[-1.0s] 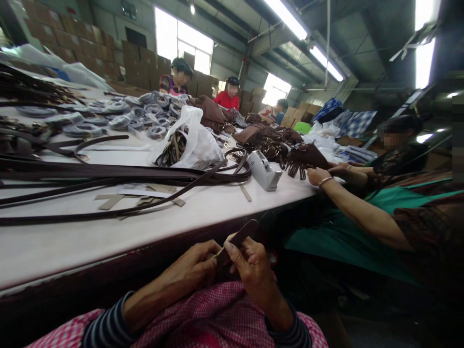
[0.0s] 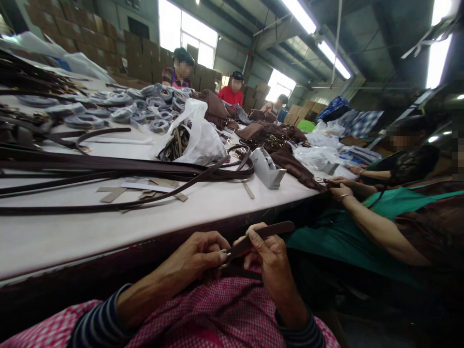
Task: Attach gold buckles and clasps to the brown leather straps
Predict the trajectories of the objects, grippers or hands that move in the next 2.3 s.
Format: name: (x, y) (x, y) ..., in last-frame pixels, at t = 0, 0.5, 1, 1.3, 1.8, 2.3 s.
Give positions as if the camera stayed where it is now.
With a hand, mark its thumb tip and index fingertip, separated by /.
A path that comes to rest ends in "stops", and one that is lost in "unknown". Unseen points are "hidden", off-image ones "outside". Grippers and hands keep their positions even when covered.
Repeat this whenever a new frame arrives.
long brown leather strap: (252, 240) (244, 246) (249, 240) (246, 240) (225, 249) (210, 254)
short brown strap with gold buckle: (223, 262) (217, 249) (220, 251) (217, 245) (201, 248) (191, 255)
left hand: (233, 254)/(230, 256) (220, 250)/(223, 250) (228, 262)/(230, 245) (222, 248)/(223, 240) (205, 260)/(208, 239) (205, 264)/(202, 251)
right hand: (250, 230)/(247, 236) (236, 238)/(227, 247) (242, 238)/(236, 245) (250, 244)/(247, 235) (235, 239)/(245, 261) (211, 245)/(224, 262)

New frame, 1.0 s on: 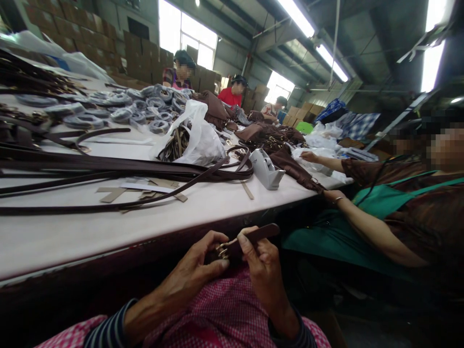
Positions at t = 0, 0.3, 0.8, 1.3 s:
long brown leather strap: (248, 240) (245, 240) (225, 249) (209, 254)
short brown strap with gold buckle: (220, 251) (217, 245) (201, 248) (191, 255)
left hand: (227, 262)/(229, 246) (221, 248)/(223, 240) (205, 260)/(208, 239) (205, 264)/(202, 251)
right hand: (241, 238)/(235, 245) (249, 243)/(246, 234) (234, 239)/(245, 261) (211, 245)/(224, 262)

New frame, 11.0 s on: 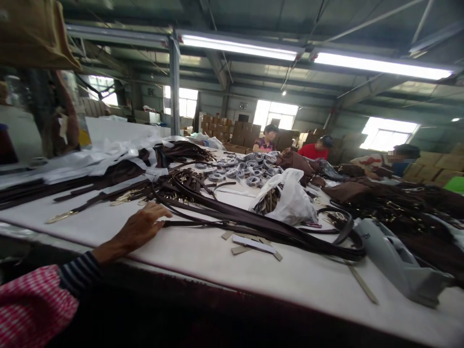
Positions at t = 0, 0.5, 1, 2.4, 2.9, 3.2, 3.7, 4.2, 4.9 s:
long brown leather strap: hidden hidden (305, 307) (308, 301) (337, 307) (416, 334) (416, 337) outside outside
short brown strap with gold buckle and clasp: hidden (181, 225) (276, 280) (311, 320) (338, 341) outside outside outside outside
left hand: (163, 222)/(172, 220) (221, 222)/(222, 222) (281, 264)/(276, 258) (311, 292)/(315, 302) (368, 346)/(362, 347) outside outside outside outside

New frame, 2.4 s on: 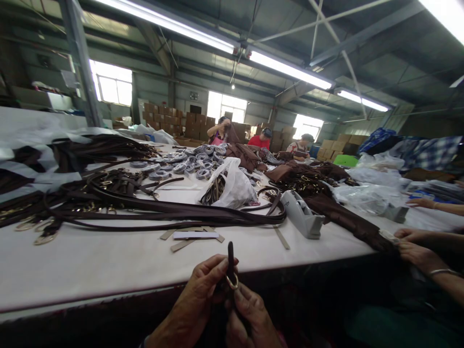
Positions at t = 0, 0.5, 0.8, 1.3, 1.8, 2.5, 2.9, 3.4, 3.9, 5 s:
long brown leather strap: (231, 269) (250, 264) (292, 261) (295, 263) (297, 269) (284, 282) (279, 286) (264, 296) (242, 287) (241, 287)
short brown strap with gold buckle and clasp: (231, 283) (248, 289) (276, 310) (276, 304) (270, 295) (261, 297) (249, 297) (237, 283) (224, 285) (226, 288)
left hand: (231, 260)/(237, 266) (264, 283)/(264, 286) (287, 302)/(280, 318) (283, 291)/(280, 312) (282, 284)/(282, 305) (269, 291)/(271, 304) (252, 315)/(260, 287) (242, 296)/(243, 273) (241, 301)/(241, 284) (250, 299)/(246, 290)
right hand: (237, 290)/(228, 308) (249, 274)/(247, 271) (299, 230)/(302, 242) (292, 265)/(289, 267) (289, 263)/(279, 274) (271, 274)/(267, 290) (268, 280)/(262, 280) (288, 287)/(279, 294) (250, 282)/(263, 305) (249, 274)/(248, 295)

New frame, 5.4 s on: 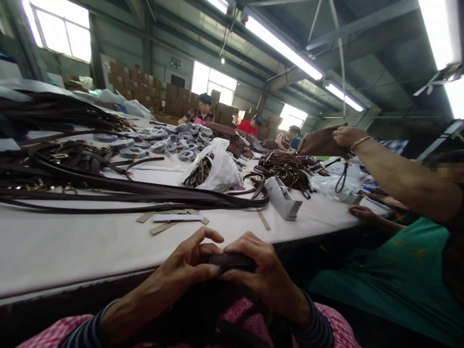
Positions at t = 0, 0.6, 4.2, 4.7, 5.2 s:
long brown leather strap: (232, 261) (237, 266) (167, 211) (136, 205) hidden
short brown strap with gold buckle and clasp: (212, 265) (213, 281) hidden hidden hidden
bundle of long brown straps: (156, 196) (156, 196) (156, 196) (143, 195) (183, 202)
left hand: (222, 266)/(221, 246) (229, 261)/(219, 283) unknown
right hand: (222, 277)/(224, 258) (222, 280)/(228, 268) (224, 220)/(225, 220) (215, 211)/(214, 205) (206, 198)/(205, 198)

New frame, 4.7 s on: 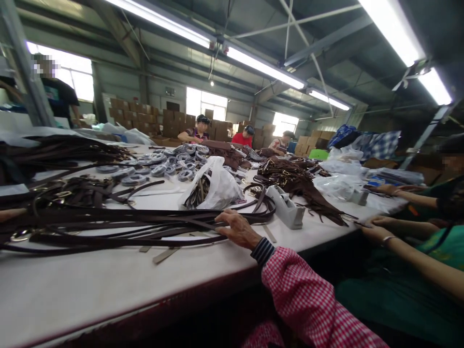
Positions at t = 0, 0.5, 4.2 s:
bundle of long brown straps: (145, 222) (182, 224) (168, 228)
right hand: (217, 230)/(216, 224) (207, 219)/(206, 218) (205, 260)/(197, 285)

